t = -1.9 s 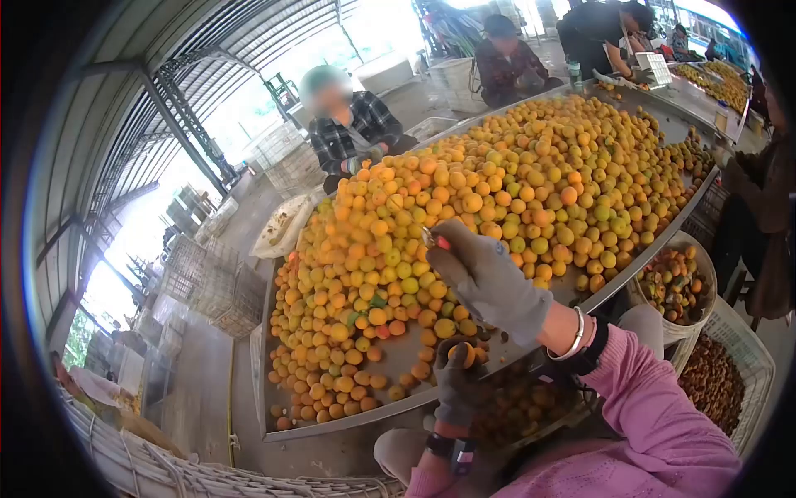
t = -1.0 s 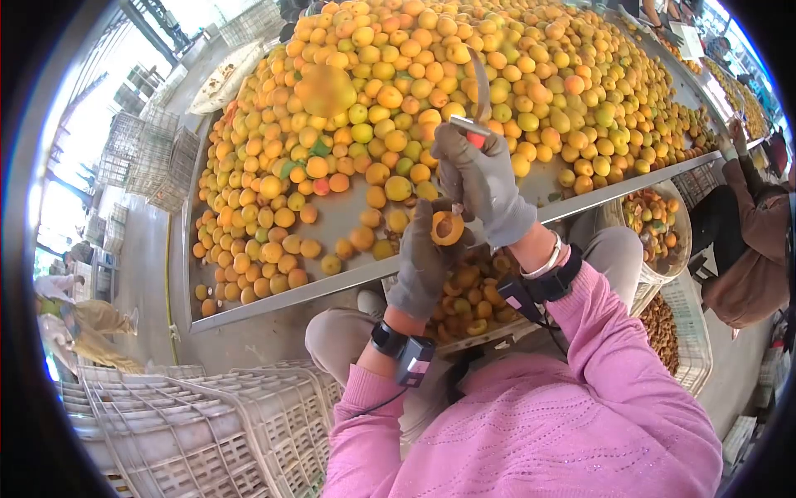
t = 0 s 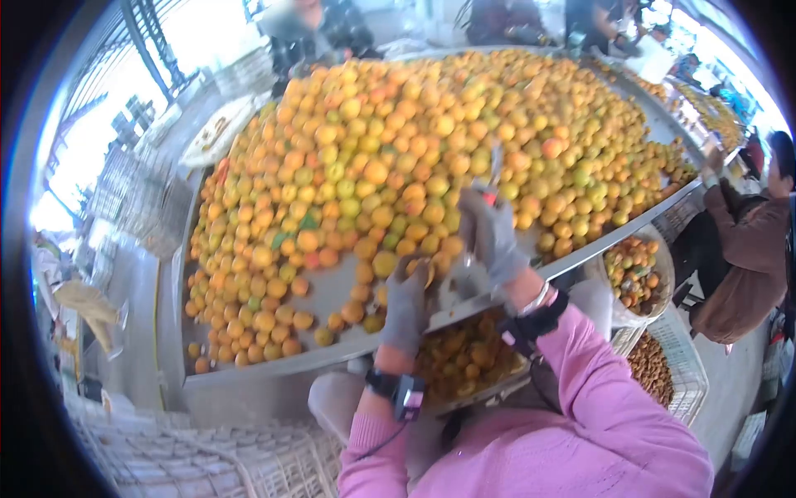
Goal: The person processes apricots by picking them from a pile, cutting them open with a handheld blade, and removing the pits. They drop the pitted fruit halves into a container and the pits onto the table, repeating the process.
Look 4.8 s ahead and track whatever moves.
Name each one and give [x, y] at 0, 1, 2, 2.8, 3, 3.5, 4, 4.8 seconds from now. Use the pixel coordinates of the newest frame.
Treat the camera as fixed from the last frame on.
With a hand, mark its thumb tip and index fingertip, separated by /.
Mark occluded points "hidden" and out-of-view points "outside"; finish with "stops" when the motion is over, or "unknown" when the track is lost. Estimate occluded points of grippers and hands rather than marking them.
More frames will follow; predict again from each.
curved knife with red handle and peeler: [490, 193] [479, 245] [470, 267] [465, 277] [461, 284] [457, 290] [454, 279] [455, 305]
yellow apricot: hidden hidden [433, 288] [426, 292] [429, 293] [429, 296] [411, 279] [418, 298]
left hand: [429, 266]/[428, 262] [454, 285]/[462, 284] [425, 294]/[425, 264] [413, 285]/[425, 275] [414, 287]/[425, 274] [420, 292]/[436, 282] [395, 272]/[409, 263] [412, 303]/[423, 275]
right hand: [465, 188]/[466, 203] [475, 253]/[486, 239] [452, 280]/[447, 284] [463, 281]/[452, 291] [459, 292]/[448, 299] [447, 294]/[435, 302] [444, 288]/[449, 285] [446, 321]/[444, 317]

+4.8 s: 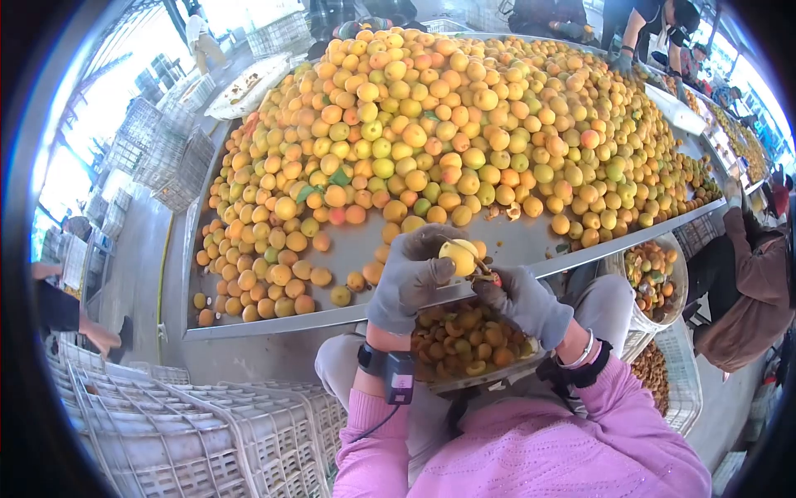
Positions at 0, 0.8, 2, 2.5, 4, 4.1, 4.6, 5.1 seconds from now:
curved knife with red handle and peeler: [489, 274] [497, 274] [496, 290] [510, 225] [527, 215] [524, 217] [532, 204] [483, 206]
yellow apricot: [458, 258] [475, 253] [469, 270] [474, 261] [463, 281] [469, 284] [466, 286] [461, 290]
left hand: [453, 262]/[464, 235] [455, 248]/[486, 250] [472, 275]/[481, 252] [491, 267]/[465, 240] [458, 263]/[462, 258] [461, 263]/[469, 250] [455, 263]/[475, 263] [468, 268]/[458, 260]
right hand: [479, 288]/[474, 285] [485, 280]/[469, 287] [483, 314]/[470, 308] [496, 240]/[485, 245] [496, 215]/[487, 229] [494, 214]/[486, 229] [500, 198]/[488, 222] [453, 216]/[455, 240]

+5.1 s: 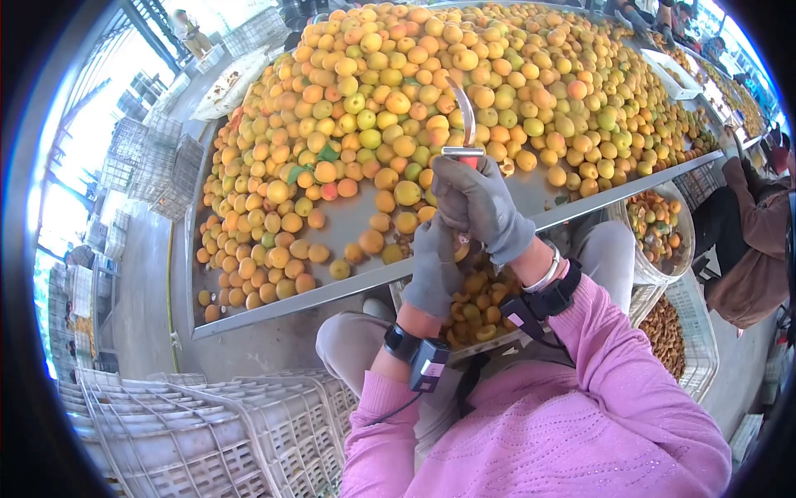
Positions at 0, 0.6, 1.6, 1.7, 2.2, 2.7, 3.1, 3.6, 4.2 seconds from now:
curved knife with red handle and peeler: [468, 152] [533, 137] [473, 169] [471, 180] [483, 200] [475, 206] [475, 212] [471, 224] [491, 226]
orange apricot: hidden [473, 206] [456, 191] [452, 206] [447, 212] [445, 213] [439, 204] [445, 206] [459, 202]
left hand: [463, 223]/[453, 217] [464, 198]/[462, 189] [435, 210]/[439, 194] [431, 206]/[436, 187] [429, 208]/[447, 191] [445, 208]/[448, 194] [427, 201]/[438, 191] [428, 207]/[442, 187] [459, 211]/[454, 179]
right hand: [438, 166]/[443, 190] [508, 135]/[505, 156] [458, 196]/[463, 193] [455, 200]/[451, 208] [480, 207]/[472, 224] [459, 215]/[459, 219] [464, 221]/[467, 209] [459, 235]/[459, 215] [477, 238]/[470, 243]

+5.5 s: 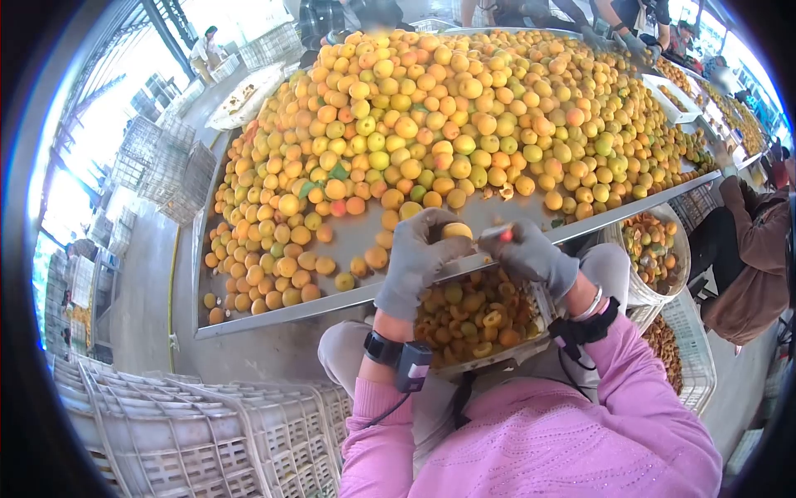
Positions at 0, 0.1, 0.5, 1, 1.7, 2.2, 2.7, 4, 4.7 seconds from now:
curved knife with red handle and peeler: [501, 232] [507, 209] [493, 203] [461, 235] [534, 222] [505, 185] [463, 171] [462, 160] [462, 198]
orange apricot: [456, 234] [454, 229] [468, 230] [488, 240] [515, 253] [457, 248] hidden hidden hidden
left hand: [468, 243]/[462, 223] [463, 234]/[453, 213] [463, 231]/[460, 217] [482, 257]/[468, 239] [510, 260]/[502, 243] [453, 238]/[451, 226] [443, 220]/[456, 219] [479, 236]/[480, 225] [401, 209]/[426, 202]
right hand: [482, 259]/[483, 259] [485, 223]/[482, 234] [474, 208]/[475, 215] [450, 240]/[455, 226] [510, 223]/[506, 231] [485, 185]/[485, 195] [444, 161]/[441, 175] [458, 176]/[467, 165] [456, 201]/[461, 218]

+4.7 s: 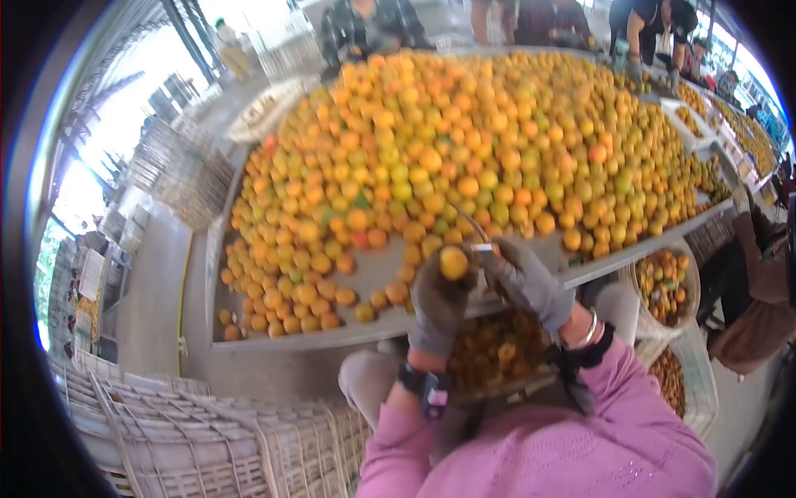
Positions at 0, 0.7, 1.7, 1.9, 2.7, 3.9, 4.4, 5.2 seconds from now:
curved knife with red handle and peeler: [488, 248] [487, 279] [494, 284] [504, 289] [507, 305] [523, 316] [536, 261] [536, 290]
yellow-orange apricot: [453, 261] [461, 281] [473, 274] [483, 274] [482, 288] [490, 301] [514, 292] [496, 293]
left hand: [426, 253]/[451, 246] [449, 265]/[470, 267] [448, 265]/[483, 260] [467, 274]/[487, 262] [492, 301]/[488, 272] [501, 305]/[505, 283] [521, 296]/[514, 273] [478, 284]/[498, 280]
right hand: [482, 253]/[485, 265] [476, 282]/[471, 286] [483, 295]/[482, 275] [496, 294]/[495, 275] [496, 319]/[491, 305] [511, 325]/[495, 315] [524, 266]/[517, 270] [520, 299]/[512, 294]

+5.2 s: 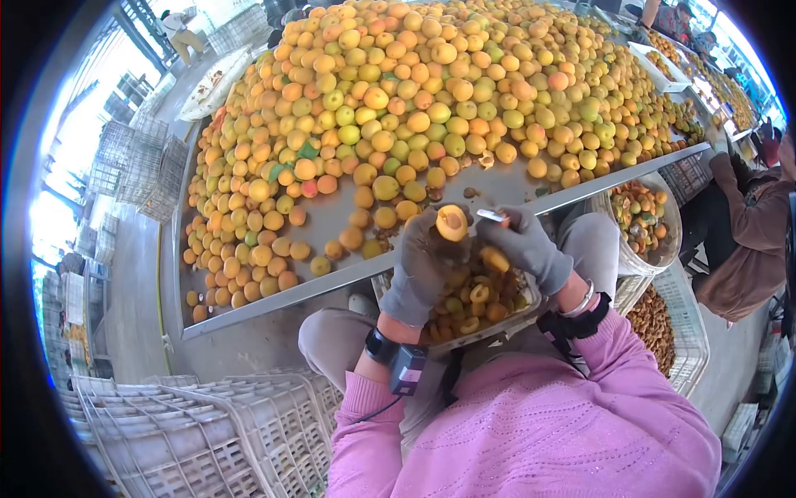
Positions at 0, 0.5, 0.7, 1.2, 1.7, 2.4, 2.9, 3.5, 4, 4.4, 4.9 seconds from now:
curved knife with red handle and peeler: [499, 218] [510, 152] [492, 150] [475, 135] [512, 136] [411, 179] [437, 196] [444, 208] [449, 213] [434, 200] [435, 227]
small yellow apricot: [415, 190] [415, 190] [415, 190] [415, 190] hidden hidden [406, 206] [416, 217] [425, 219] [404, 210] [412, 215]
left hand: [430, 214]/[453, 209] [441, 208]/[467, 222] [442, 204]/[467, 219] [437, 198]/[444, 196] [448, 185]/[445, 194] [412, 210]/[416, 207] [380, 201]/[405, 190] [396, 203]/[427, 208] [409, 204]/[427, 214] [381, 200]/[399, 206] [378, 209]/[421, 205]
right hand: [481, 228]/[472, 224] [475, 148]/[466, 162] [457, 149]/[452, 155] [450, 129]/[449, 147] [489, 132]/[488, 153] [413, 192]/[425, 176] [423, 210]/[422, 194] [431, 221]/[434, 214] [435, 220]/[433, 220] [428, 212]/[445, 207] [425, 236]/[424, 211]

